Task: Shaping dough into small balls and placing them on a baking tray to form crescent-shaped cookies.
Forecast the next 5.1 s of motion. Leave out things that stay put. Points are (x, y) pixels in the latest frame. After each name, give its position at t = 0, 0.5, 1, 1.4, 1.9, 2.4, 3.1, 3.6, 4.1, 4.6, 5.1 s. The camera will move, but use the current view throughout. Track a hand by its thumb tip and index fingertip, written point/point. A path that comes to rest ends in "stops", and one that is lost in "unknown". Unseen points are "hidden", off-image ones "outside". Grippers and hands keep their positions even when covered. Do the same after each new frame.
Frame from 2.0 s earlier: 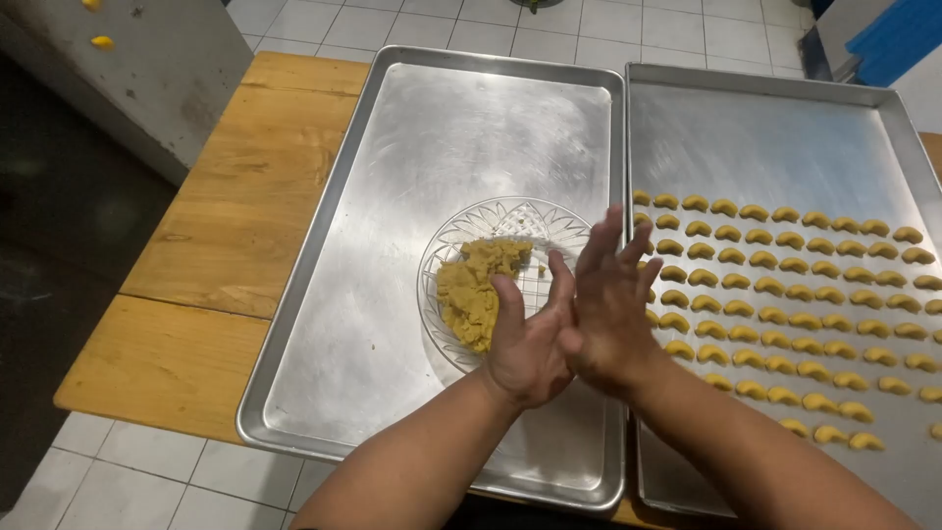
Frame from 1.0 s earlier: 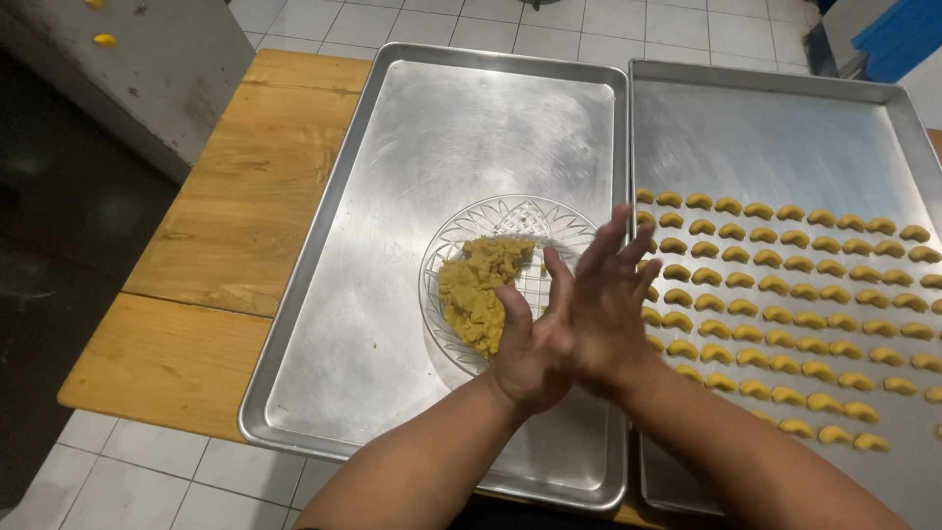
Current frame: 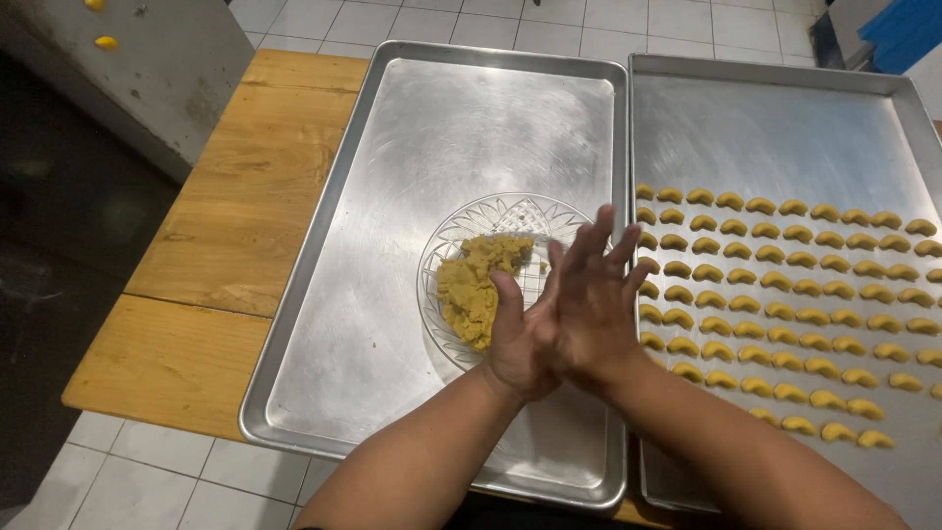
small yellow dough piece: hidden (562, 331) (672, 389) (823, 394) outside (916, 394) (896, 398) stops
left hand: (484, 270)/(593, 222) (476, 270)/(560, 244) (684, 312)/(664, 269) (813, 354)/(792, 338) (916, 410)/(903, 372) (903, 416)/(888, 374) (902, 419)/(882, 375) (903, 410)/(886, 364) (789, 360)/(777, 314) (479, 250)/(468, 219) (506, 260)/(493, 230)
right hand: (534, 327)/(581, 225) (570, 362)/(575, 320) (667, 403)/(665, 381) (797, 420)/(792, 420) outside (914, 400)/(913, 380) (906, 411)/(907, 381) (925, 404)/(926, 369) (828, 365)/(831, 334) (560, 299)/(551, 274) (526, 244)/(517, 247)

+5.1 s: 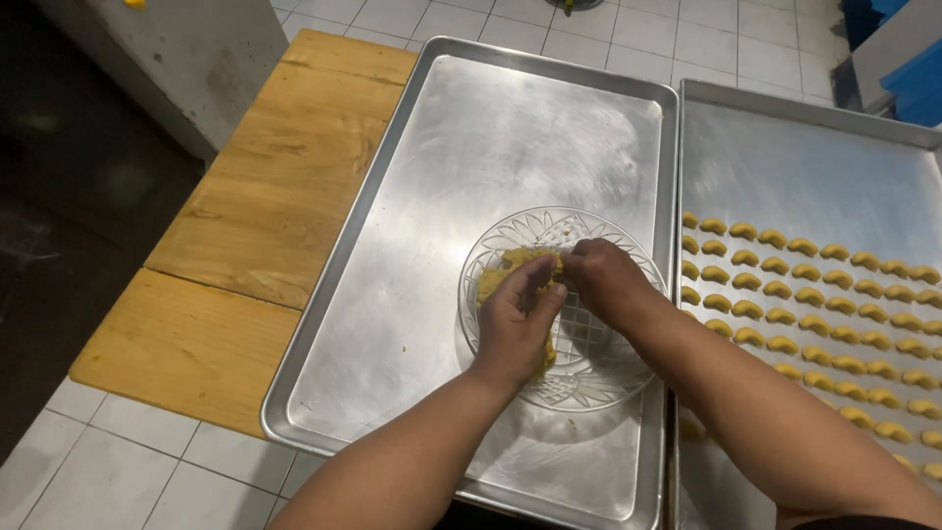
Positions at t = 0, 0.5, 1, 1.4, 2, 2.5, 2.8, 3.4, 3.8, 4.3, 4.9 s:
small yellow dough piece: (558, 265) (579, 302) (571, 353) (566, 346) (558, 333) (593, 357) (617, 372) (668, 406) hidden hidden hidden
left hand: (564, 292)/(550, 258) (562, 289)/(547, 257) (572, 296)/(590, 286) (564, 292)/(584, 286) (483, 272)/(581, 262) (572, 291)/(694, 306) (589, 285)/(704, 296) (603, 294)/(728, 290) (595, 302)/(685, 324) (570, 368)/(654, 285) (583, 310)/(669, 298)
right hand: (570, 270)/(560, 272) (582, 311)/(583, 308) (572, 357)/(572, 334) (575, 350)/(566, 342) (611, 322)/(608, 292) (597, 363)/(634, 270) (615, 516)/(633, 360) (621, 402)/(670, 301) (623, 491)/(596, 348) (583, 458)/(618, 320) (626, 515)/(647, 383)

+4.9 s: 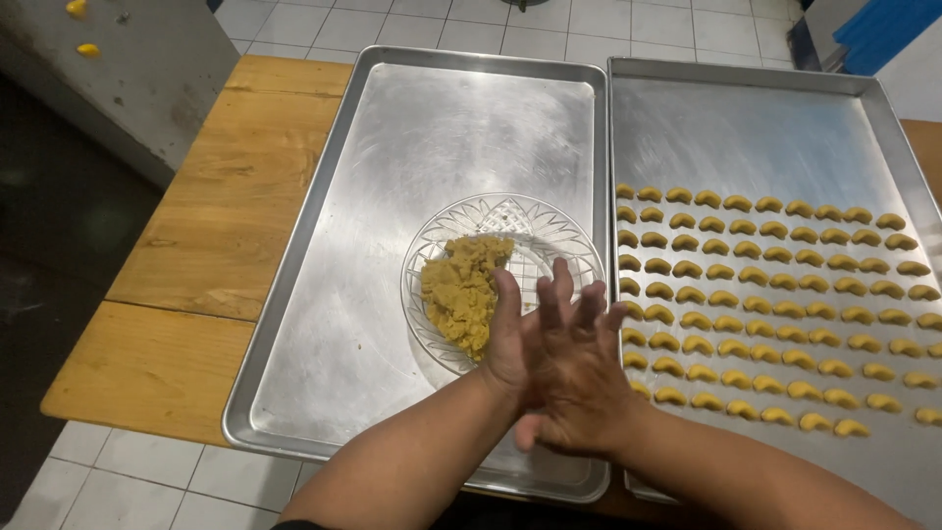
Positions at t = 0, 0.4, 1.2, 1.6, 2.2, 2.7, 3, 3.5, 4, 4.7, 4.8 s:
small yellow dough piece: hidden hidden hidden hidden hidden (579, 351) (647, 393) (793, 409) (904, 421) (882, 416) (881, 416)
left hand: (489, 273)/(576, 254) (518, 281)/(592, 275) (492, 291)/(594, 243) (495, 284)/(597, 237) (487, 284)/(591, 257) (508, 282)/(591, 263) (599, 304)/(651, 284) (795, 367)/(793, 357) (860, 394)/(845, 373) (867, 415)/(855, 377) (865, 414)/(855, 378)
right hand: (523, 448)/(525, 324) (515, 458)/(514, 308) (569, 331)/(629, 211) (555, 346)/(608, 232) (561, 325)/(615, 215) (592, 373)/(590, 345) (654, 411)/(655, 388) (801, 438)/(798, 431) (898, 431)/(907, 410) (887, 429)/(893, 399) (897, 432)/(904, 403)

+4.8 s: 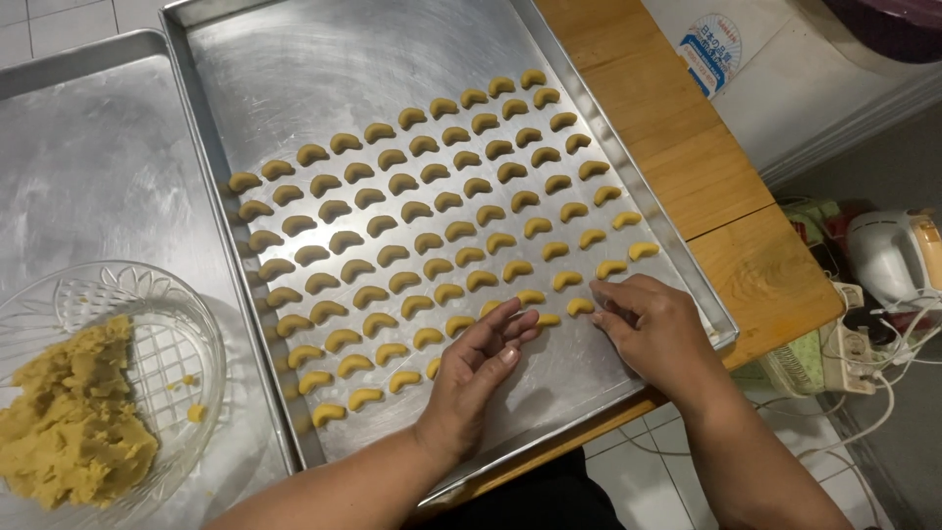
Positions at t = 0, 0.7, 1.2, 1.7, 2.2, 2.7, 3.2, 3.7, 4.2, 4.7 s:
small yellow dough piece: hidden hidden hidden hidden (111, 375) (30, 455) hidden hidden hidden hidden
left hand: (514, 353)/(517, 303) (311, 375)/(307, 318) outside outside outside outside/(61, 366) outside/(2, 403) outside outside/(73, 395) outside
right hand: (595, 316)/(592, 283) (455, 374)/(444, 337) (172, 375)/(151, 356) (155, 332)/(153, 332) (110, 395)/(129, 381) (117, 459)/(12, 472) outside outside outside outside

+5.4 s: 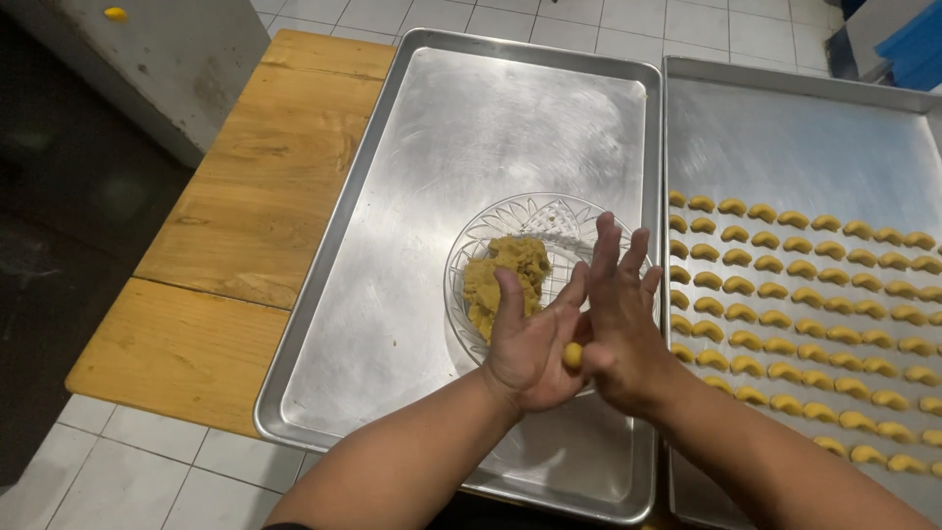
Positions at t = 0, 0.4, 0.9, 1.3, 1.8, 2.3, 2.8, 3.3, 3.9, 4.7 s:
small yellow dough piece: (573, 355) hidden hidden hidden hidden (563, 340) (631, 393) (869, 445) outside outside
left hand: (482, 268)/(602, 249) (499, 275)/(558, 262) (503, 259)/(593, 253) (506, 279)/(609, 237) (511, 282)/(594, 243) (482, 283)/(578, 263) (599, 301)/(623, 268) (839, 389)/(816, 369) outside outside
right hand: (589, 364)/(605, 231) (524, 447)/(530, 324) (534, 416)/(555, 286) (529, 438)/(547, 296) (530, 416)/(560, 277) (582, 320)/(595, 264) (634, 410)/(638, 389) (825, 468)/(823, 455) outside outside

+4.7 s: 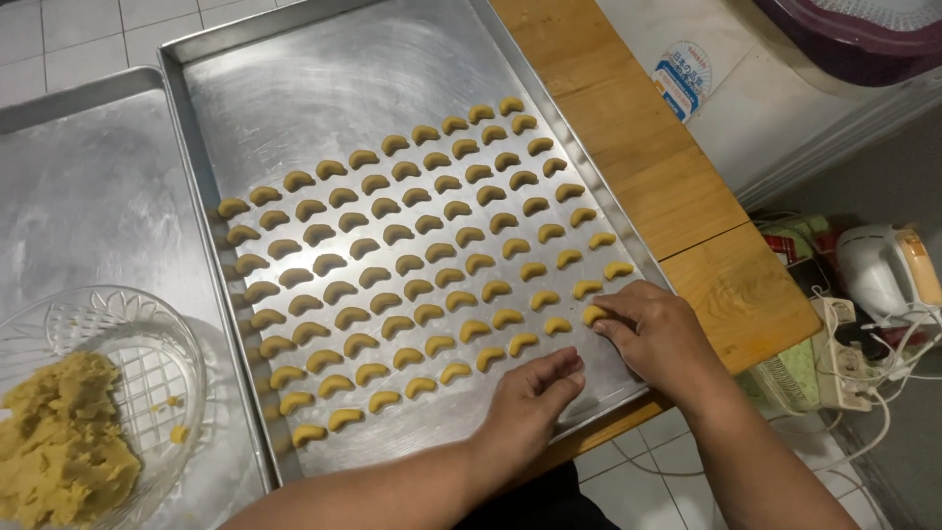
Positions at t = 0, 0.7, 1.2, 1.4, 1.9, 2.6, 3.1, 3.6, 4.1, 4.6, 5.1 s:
small yellow dough piece: hidden hidden hidden hidden hidden hidden hidden hidden (76, 426) (43, 498) hidden
left hand: (581, 378)/(577, 351) (501, 307)/(508, 283) (507, 311)/(512, 286) (508, 312)/(511, 289) (492, 302)/(500, 281) (119, 413)/(137, 371) outside outside outside outside/(51, 408) outside
right hand: (598, 324)/(594, 301) (564, 332)/(552, 319) (620, 301)/(598, 295) (618, 304)/(588, 297) (607, 302)/(593, 291) (265, 422)/(231, 423) (133, 393)/(104, 365) (129, 369)/(134, 364) (82, 448)/(94, 427) (156, 491)/(37, 514) outside

